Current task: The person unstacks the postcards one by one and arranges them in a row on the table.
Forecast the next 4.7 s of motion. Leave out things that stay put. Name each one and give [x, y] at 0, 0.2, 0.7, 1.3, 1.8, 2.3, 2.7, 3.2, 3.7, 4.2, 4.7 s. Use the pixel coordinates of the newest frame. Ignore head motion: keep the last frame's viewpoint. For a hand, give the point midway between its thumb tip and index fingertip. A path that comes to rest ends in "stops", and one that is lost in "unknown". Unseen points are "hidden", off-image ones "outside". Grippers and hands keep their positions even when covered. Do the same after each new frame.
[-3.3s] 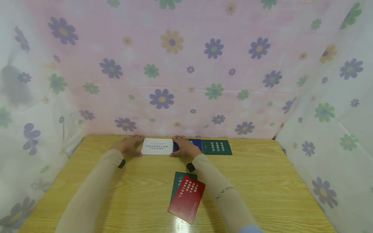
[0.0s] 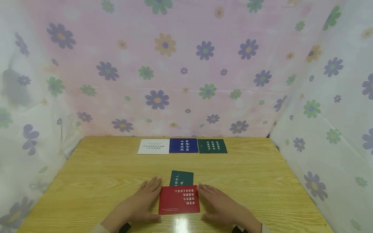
red postcard: [179, 199] [179, 200] [179, 200] [179, 202] [178, 204] [179, 203] [182, 201] [189, 194] [203, 187] [212, 178] [222, 172]
left hand: [159, 201] [158, 203] [158, 204] [158, 203] [159, 205] [160, 204] [162, 202] [168, 194] [182, 187] [194, 176] [204, 169]
right hand: [194, 203] [195, 200] [191, 199] [192, 200] [191, 199] [192, 199] [195, 199] [203, 194] [215, 188] [225, 181] [233, 175]

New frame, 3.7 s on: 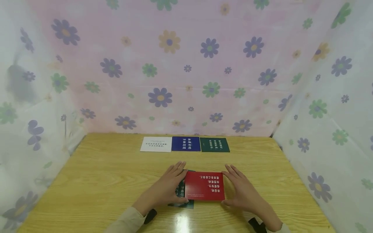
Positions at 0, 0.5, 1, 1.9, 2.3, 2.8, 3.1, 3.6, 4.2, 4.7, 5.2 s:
red postcard: [205, 186] [214, 177] [224, 171] [231, 159] [235, 155] [240, 150] [242, 148] stops
left hand: [184, 185] [196, 175] [206, 168] [215, 157] [218, 153] [224, 150] [226, 147] [228, 145] [228, 145] [216, 160] [190, 173]
right hand: [217, 187] [227, 180] [235, 175] [241, 161] [244, 155] [249, 151] [250, 148] [252, 146] [252, 145] [243, 158] [216, 179]

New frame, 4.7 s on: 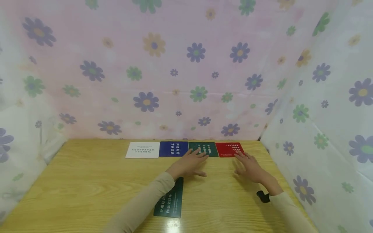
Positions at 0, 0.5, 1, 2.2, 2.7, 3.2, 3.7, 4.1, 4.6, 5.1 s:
dark green postcard: [170, 197] [170, 197] [166, 201] [158, 212] [159, 214] [160, 214] [160, 215] [160, 221] [158, 223] [160, 217]
left hand: [204, 165] [178, 180] [165, 189] [151, 213] [152, 206] [143, 212] [143, 212] [142, 212] [141, 214] [142, 209]
right hand: [231, 163] [205, 185] [173, 220] [172, 216] [171, 232] [180, 201] [180, 202] [180, 202] [180, 205] [180, 202]

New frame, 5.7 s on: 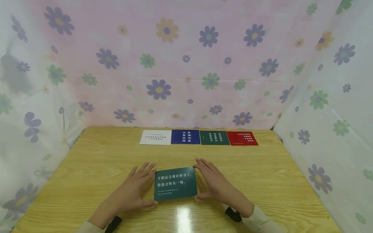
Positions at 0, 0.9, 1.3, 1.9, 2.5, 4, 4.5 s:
dark green postcard: [175, 184] [163, 175] [160, 174] [158, 172] [150, 165] [128, 141] [125, 136]
left hand: [153, 185] [142, 177] [139, 176] [138, 173] [129, 167] [110, 142] [107, 137]
right hand: [190, 182] [177, 174] [176, 172] [173, 169] [164, 164] [139, 139] [136, 137]

